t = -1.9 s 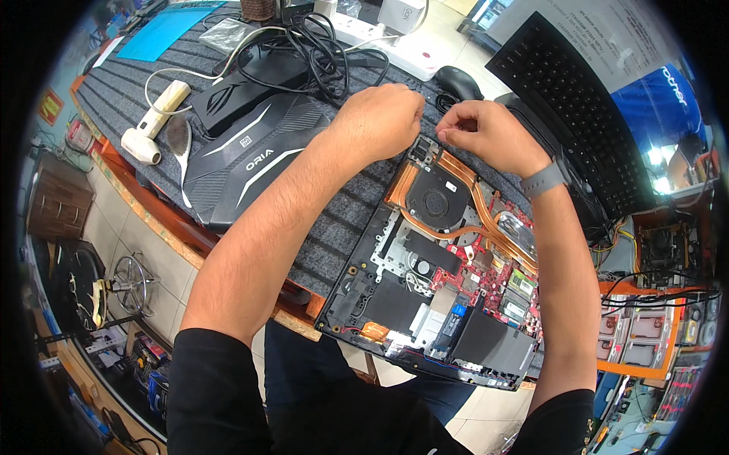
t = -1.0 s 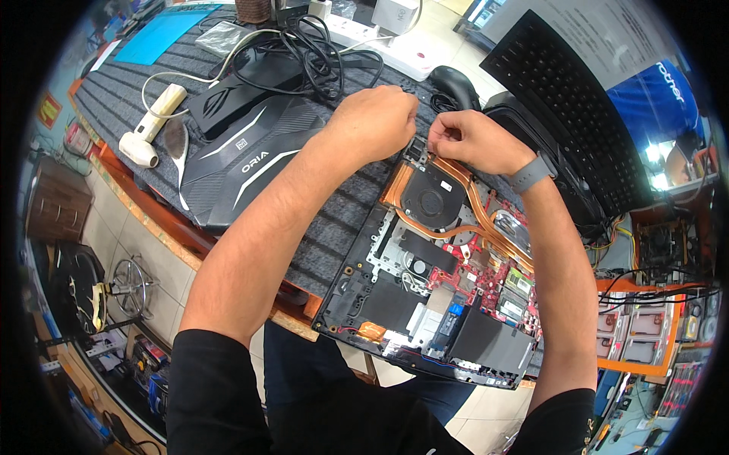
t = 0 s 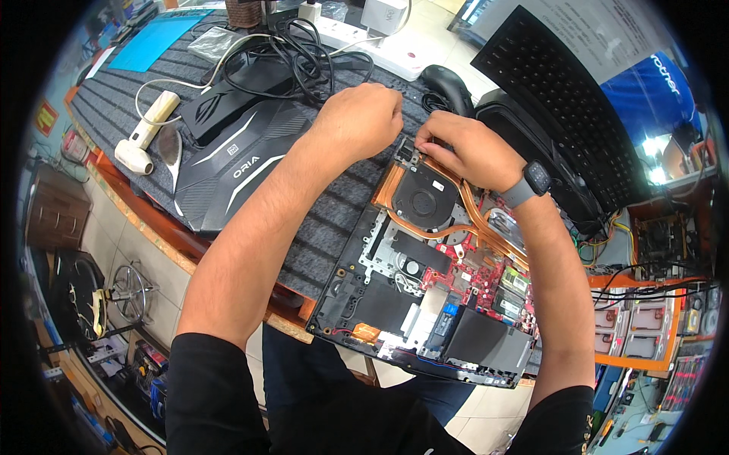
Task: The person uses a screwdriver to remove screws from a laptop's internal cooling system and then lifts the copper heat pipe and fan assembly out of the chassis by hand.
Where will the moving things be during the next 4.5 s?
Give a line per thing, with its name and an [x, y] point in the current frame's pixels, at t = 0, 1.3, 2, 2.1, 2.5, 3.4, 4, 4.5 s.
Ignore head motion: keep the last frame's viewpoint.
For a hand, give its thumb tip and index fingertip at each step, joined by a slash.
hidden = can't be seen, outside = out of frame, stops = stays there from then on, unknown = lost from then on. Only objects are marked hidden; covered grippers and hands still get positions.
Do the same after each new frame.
left hand: [392, 115]/[386, 112] [425, 221]/[449, 157] [438, 225]/[464, 201] stops
right hand: [425, 149]/[425, 141] [476, 234]/[484, 206] [552, 261]/[557, 249] [544, 276]/[555, 249] [525, 303]/[552, 249] [525, 304]/[550, 249] [525, 304]/[551, 248] [544, 273]/[554, 247]

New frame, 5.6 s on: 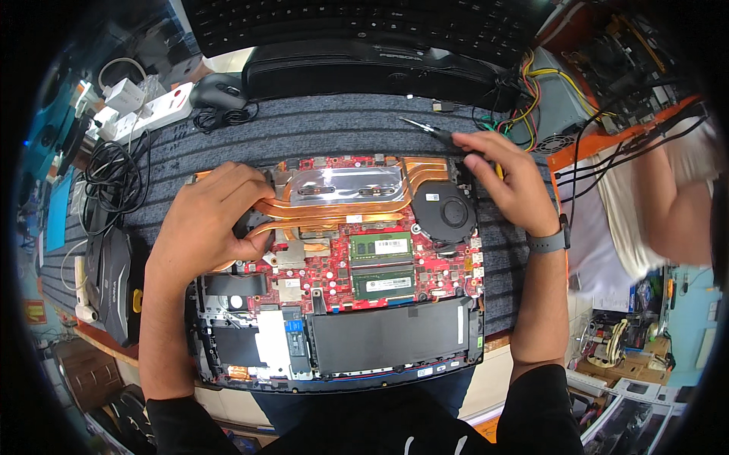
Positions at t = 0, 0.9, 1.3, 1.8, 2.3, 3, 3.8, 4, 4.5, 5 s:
copper heat pipe and fan assembly: [314, 209] [316, 208] [316, 209] [313, 205] [309, 198] [307, 188] [310, 192] [301, 190] [307, 177] [306, 178]
left hand: [255, 233]/[262, 195] [255, 230]/[261, 196] [255, 231]/[260, 195] [251, 229]/[256, 191] [245, 226]/[252, 189] [244, 222]/[251, 187] [275, 211]/[273, 184] [281, 207]/[274, 180] [290, 196]/[276, 169] [289, 192]/[276, 168]
right hand: [470, 161]/[460, 136] [461, 174]/[458, 160] [459, 176]/[460, 167] [458, 160]/[459, 154] [478, 142]/[477, 135] [502, 129]/[505, 116] [330, 275]/[313, 264] [297, 266]/[281, 260] [286, 266]/[281, 257] [267, 268]/[273, 259]

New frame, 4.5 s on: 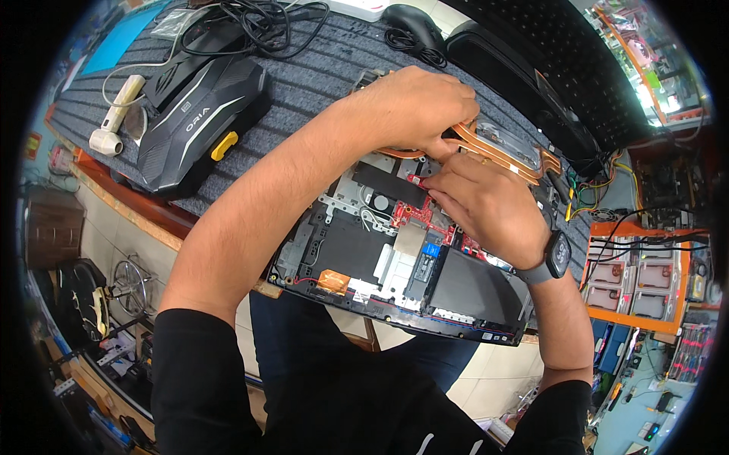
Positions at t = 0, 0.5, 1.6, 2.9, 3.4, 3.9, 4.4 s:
copper heat pipe and fan assembly: [477, 140] [481, 141] hidden hidden [490, 153] [484, 151] [482, 148]
left hand: [451, 145]/[455, 118] [456, 141]/[460, 118] [444, 130]/[453, 101] [444, 125]/[452, 98] [449, 143]/[458, 111] [454, 146]/[456, 116] [456, 150]/[468, 115]
right hand: [440, 196]/[438, 186] [420, 189]/[425, 184] [439, 186]/[449, 180] [455, 178]/[451, 170] [483, 176]/[503, 100] [471, 202]/[500, 116] [469, 174]/[484, 123]

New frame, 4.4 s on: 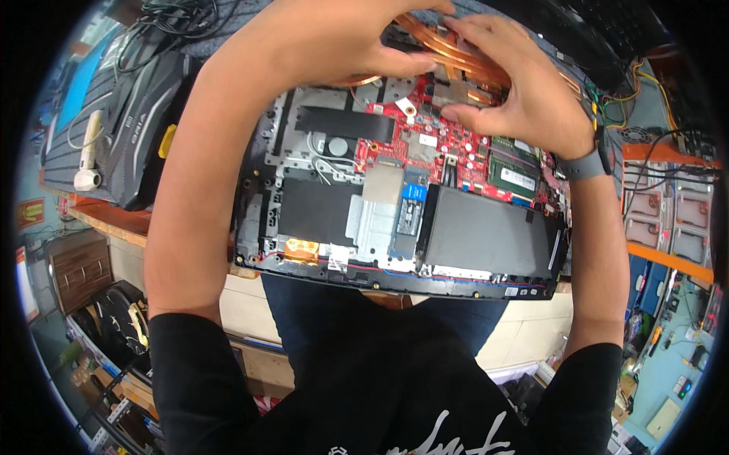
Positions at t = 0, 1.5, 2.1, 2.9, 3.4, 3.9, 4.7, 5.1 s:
copper heat pipe and fan assembly: [459, 55] [454, 55] [452, 58] [454, 59] [456, 60] [455, 58] [457, 41] [468, 20]
left hand: [422, 62]/[428, 18] [380, 137]/[386, 121] [387, 134]/[393, 118] [384, 133]/[393, 115] [386, 132]/[395, 118] [383, 129]/[392, 113] outside [328, 11]/outside
right hand: [454, 91]/[454, 24] [463, 124]/[460, 24] [464, 125]/[458, 26] [461, 125]/[457, 25] [463, 125]/[459, 25] [463, 124]/[459, 24] [472, 121]/[474, 13] [476, 108]/outside

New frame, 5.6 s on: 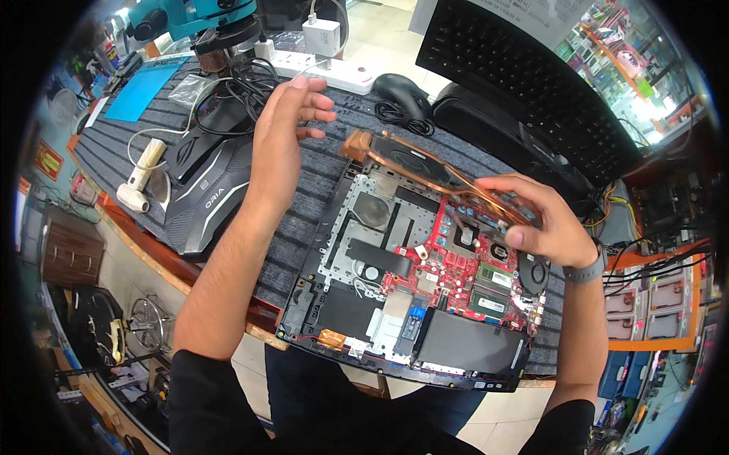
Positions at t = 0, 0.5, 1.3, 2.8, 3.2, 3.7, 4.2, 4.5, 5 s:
copper heat pipe and fan assembly: [476, 191] [512, 170] [578, 174] [577, 245] [602, 280] [619, 288] [607, 274] [598, 286] [591, 297]
left hand: [294, 77]/[325, 84] [305, 83]/[332, 89] [311, 93]/[335, 96] [424, 322]/[432, 297] [527, 384]/[526, 371] [555, 374]/[550, 355] [568, 317]/[542, 274] [562, 305]/[555, 276] [586, 331]/[584, 295]
right hand: [503, 240]/[485, 185] [569, 171]/[517, 180] [634, 150]/[559, 166] [627, 215]/[569, 197] [640, 264]/[593, 227] [643, 279]/[611, 263] [627, 298]/[605, 248] [616, 322]/[599, 246] [597, 343]/[598, 257]

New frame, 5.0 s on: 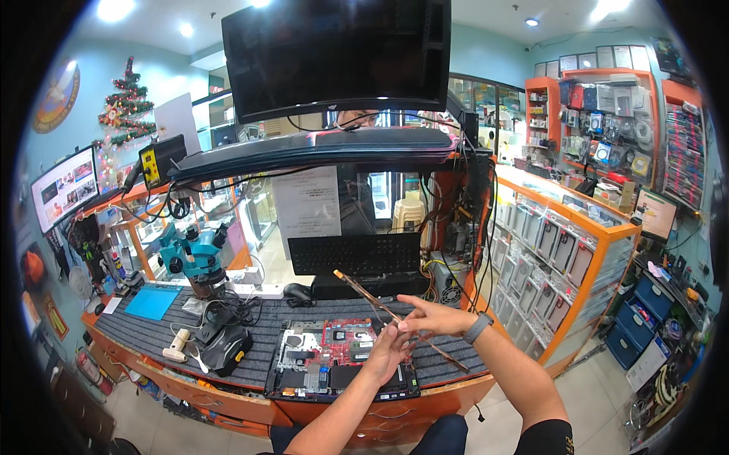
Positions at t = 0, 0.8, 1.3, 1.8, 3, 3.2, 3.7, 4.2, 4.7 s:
copper heat pipe and fan assembly: [393, 315] [389, 305] [371, 327] [371, 311] [391, 323] [392, 323] [389, 326] [392, 330] [393, 330]
left hand: [388, 326]/[408, 319] [384, 332]/[405, 311] [370, 324]/[392, 322] [354, 300]/[372, 308] [387, 316]/[395, 321] [380, 314]/[391, 320] [376, 317]/[387, 323] [386, 322]/[392, 326] [389, 323]/[394, 325]
right hand: [400, 326]/[400, 299] [405, 319]/[392, 279] [385, 338]/[377, 306] [470, 305]/[472, 307] [450, 335]/[454, 330] [453, 336]/[456, 330] [447, 336]/[453, 330] stops

